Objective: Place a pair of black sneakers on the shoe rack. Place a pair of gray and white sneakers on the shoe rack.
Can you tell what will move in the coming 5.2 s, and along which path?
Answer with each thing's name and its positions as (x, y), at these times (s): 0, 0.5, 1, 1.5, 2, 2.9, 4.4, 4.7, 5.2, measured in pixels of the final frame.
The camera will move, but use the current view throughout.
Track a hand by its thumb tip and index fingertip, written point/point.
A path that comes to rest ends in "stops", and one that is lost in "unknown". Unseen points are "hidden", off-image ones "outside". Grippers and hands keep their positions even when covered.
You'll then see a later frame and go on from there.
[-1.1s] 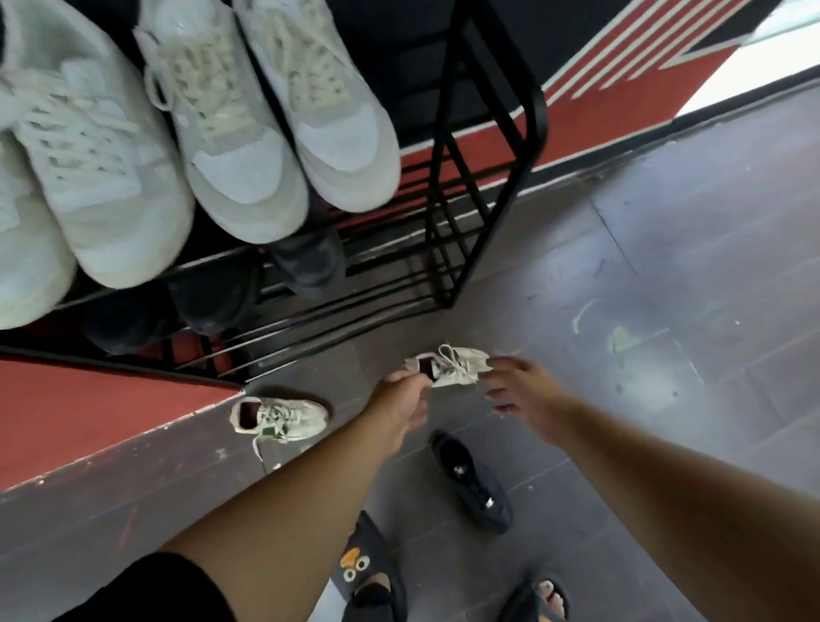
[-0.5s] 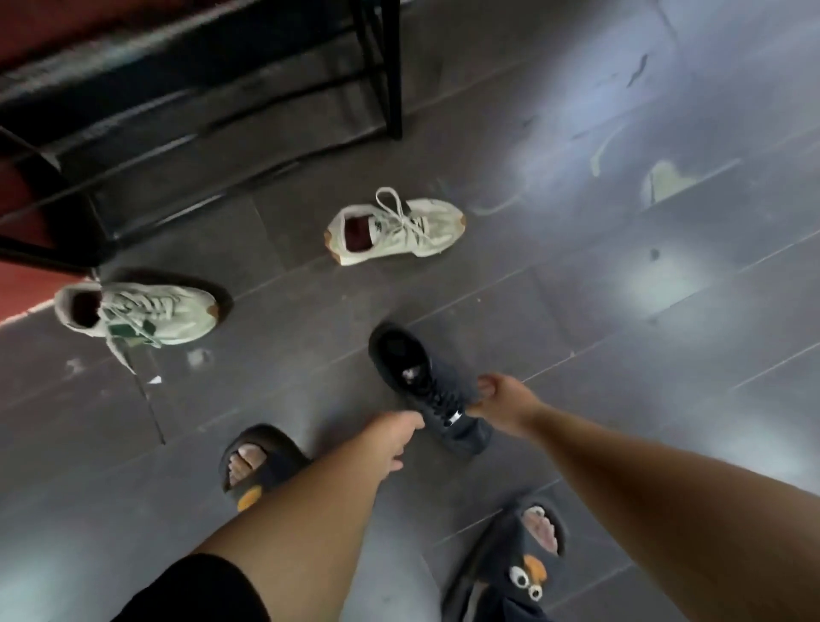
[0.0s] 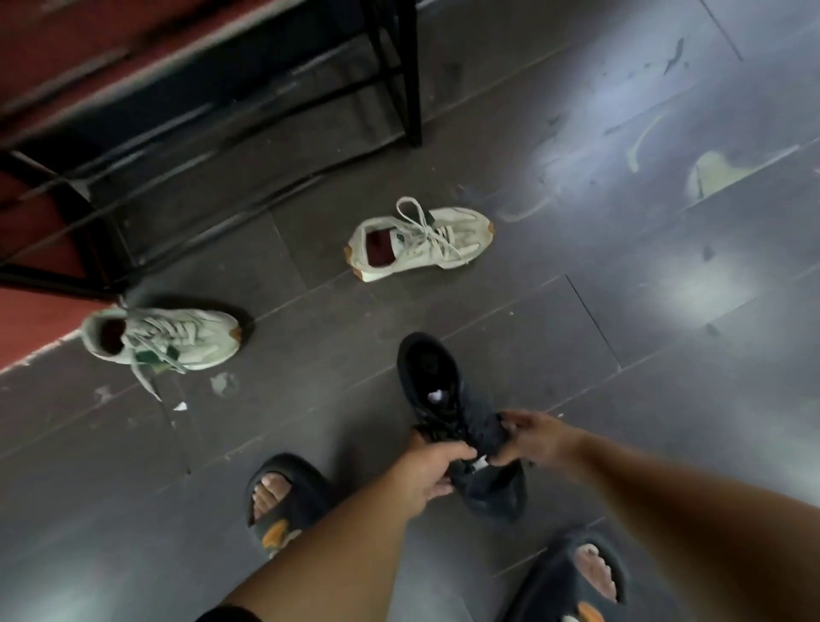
black sneaker: (459, 427) (326, 308) hidden outside outside outside outside stops
gray and white sneaker with green logo: (163, 339) (163, 339) (163, 339) (163, 339) (163, 339) (163, 339) (173, 342) (129, 353) outside
left hand: (477, 451)/(455, 435) (342, 339)/(302, 315) unknown
right hand: (497, 468)/(485, 438) (415, 436)/(412, 302) unknown

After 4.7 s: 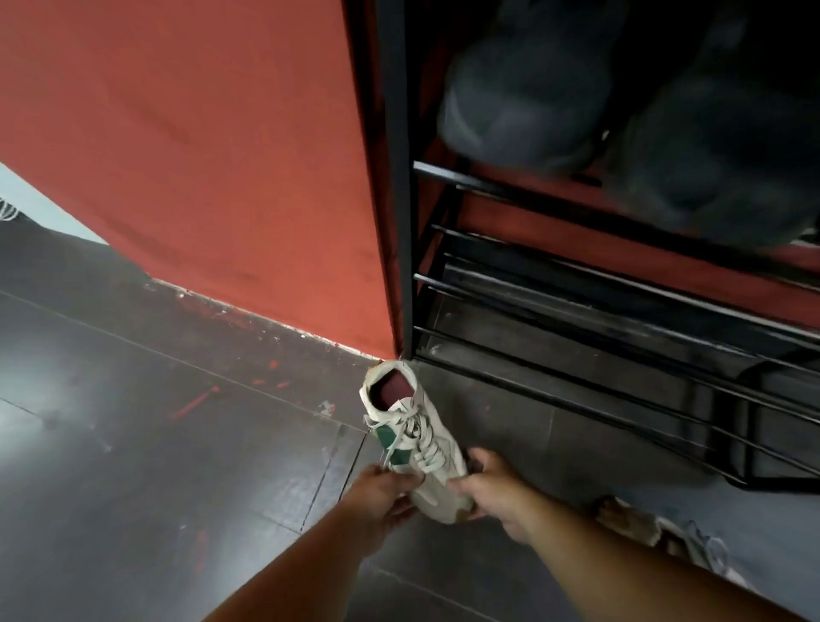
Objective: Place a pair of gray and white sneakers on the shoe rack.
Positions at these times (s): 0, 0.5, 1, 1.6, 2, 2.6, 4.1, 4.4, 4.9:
gray and white sneaker with green logo: (414, 440) (479, 447) (501, 319) (470, 279) (475, 268) stops
gray and white sneaker with green logo: (673, 539) (673, 539) (673, 539) (673, 539) (673, 539) (673, 539) (689, 543) (616, 420) (570, 331)
left hand: (422, 483)/(418, 472) (471, 540)/(444, 479) (483, 334)/(466, 304) (464, 279)/(452, 268) (480, 298)/(476, 303) (783, 608)/(792, 621) (655, 492)/(687, 516) (639, 373)/(634, 404) (566, 354)/(549, 332)
right hand: (443, 482)/(461, 448) (512, 606)/(529, 533) (518, 365)/(536, 344) (503, 278)/(495, 277) (559, 350)/(559, 315) outside outside (653, 557)/(621, 530) (583, 352)/(568, 349)

